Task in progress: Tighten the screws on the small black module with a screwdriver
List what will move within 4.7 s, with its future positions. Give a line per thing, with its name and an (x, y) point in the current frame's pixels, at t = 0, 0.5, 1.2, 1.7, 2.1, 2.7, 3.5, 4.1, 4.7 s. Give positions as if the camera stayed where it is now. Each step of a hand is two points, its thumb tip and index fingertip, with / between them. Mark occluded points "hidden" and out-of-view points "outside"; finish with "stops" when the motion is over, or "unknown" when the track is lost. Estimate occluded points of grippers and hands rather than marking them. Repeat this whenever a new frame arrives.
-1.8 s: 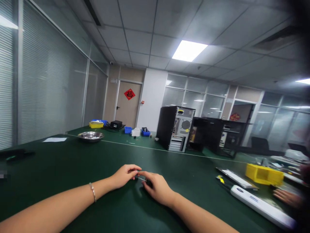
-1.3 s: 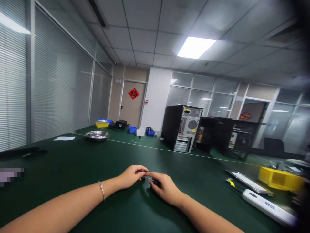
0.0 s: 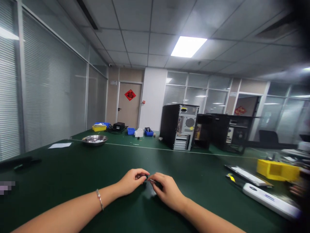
screwdriver with dark green handle: (156, 184) (158, 175) (156, 179) (156, 181) (157, 181) (156, 181) (155, 182) (154, 183) (155, 178)
left hand: (147, 179)/(150, 176) (145, 173)/(147, 171) (147, 177)/(148, 173) (145, 178)/(148, 174) (146, 179)/(148, 175) (147, 180)/(149, 176) (148, 181)/(148, 175) (145, 176)/(140, 169) (143, 175)/(148, 170)
right hand: (152, 184)/(147, 184) (155, 177)/(153, 177) (152, 180)/(149, 178) (152, 181)/(149, 179) (152, 181)/(149, 180) (151, 182)/(148, 180) (151, 183)/(148, 182) (150, 183)/(148, 183) (153, 180)/(149, 174)

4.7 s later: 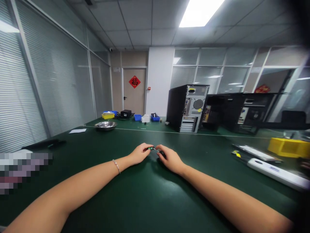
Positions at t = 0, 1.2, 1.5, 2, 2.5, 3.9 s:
small black module: (151, 149) (148, 148) (147, 147) (147, 147) (147, 148) (150, 155)
left hand: (150, 151)/(155, 147) (152, 151)/(150, 147) (150, 149)/(148, 144) (149, 146)/(151, 142) (149, 147)/(153, 144) (150, 152)/(150, 155)

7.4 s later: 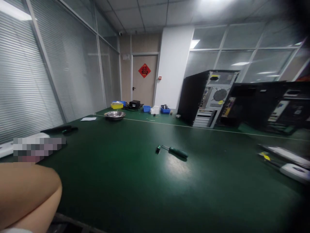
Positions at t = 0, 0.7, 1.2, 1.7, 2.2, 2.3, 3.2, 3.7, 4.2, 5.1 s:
small black module: (158, 150) (158, 150) (161, 141) (157, 138) (159, 142) (160, 142) (161, 145) (161, 146) (156, 142) (151, 133)
screwdriver with dark green handle: (175, 152) (175, 152) (174, 145) (171, 143) (171, 147) stops

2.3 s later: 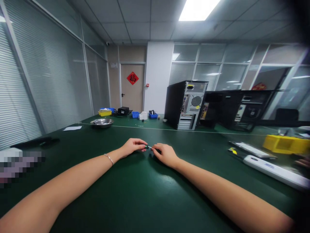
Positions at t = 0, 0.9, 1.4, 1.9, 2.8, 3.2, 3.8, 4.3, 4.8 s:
small black module: (146, 147) (147, 150) (148, 151) (143, 148) (138, 139) (146, 142) (149, 147) (148, 148) (148, 150)
left hand: (146, 148)/(147, 145) (147, 151)/(148, 148) (147, 152)/(149, 149) (145, 146)/(145, 143) (143, 142)/(140, 139) (148, 144)/(149, 142) (149, 147)/(150, 145) stops

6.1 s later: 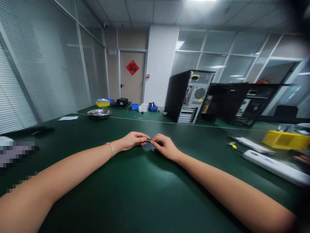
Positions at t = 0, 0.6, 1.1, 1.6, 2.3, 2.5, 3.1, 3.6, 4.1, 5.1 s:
small black module: (148, 140) (147, 142) (141, 137) (147, 136) (146, 140) (146, 140) (146, 141) (146, 137) (143, 137) (143, 136)
screwdriver with dark green handle: (158, 143) (158, 144) (158, 142) (159, 141) (158, 143) (157, 144) (158, 144) (159, 142) (165, 135) (170, 130)
left hand: (148, 140)/(150, 139) (148, 142)/(149, 140) (147, 139)/(143, 135) (148, 138)/(149, 134) (148, 142)/(149, 137) (148, 142)/(149, 137) (148, 142)/(149, 139) (147, 139)/(145, 133) (146, 136)/(141, 133) (145, 136)/(146, 134)
right hand: (151, 142)/(151, 145) (152, 143)/(151, 146) (153, 141)/(151, 142) (155, 141)/(153, 141) (154, 143)/(152, 144) (153, 143)/(152, 144) (154, 143)/(151, 145) (154, 142)/(152, 143) (157, 133)/(159, 136) (170, 124)/(164, 128)

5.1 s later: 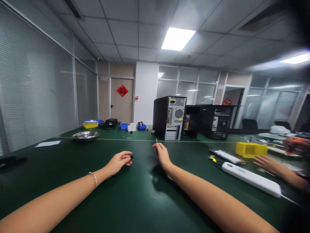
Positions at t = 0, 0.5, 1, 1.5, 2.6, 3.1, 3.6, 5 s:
screwdriver with dark green handle: (157, 149) (144, 163) (145, 163) (144, 164) (143, 164) (144, 162) (145, 164) (145, 160)
right hand: (156, 143)/(152, 148) (140, 165)/(136, 160) (140, 165)/(137, 161) (140, 167)/(137, 164) (139, 166)/(135, 165) (140, 164)/(136, 160) (140, 165)/(136, 162) (141, 162)/(137, 159)

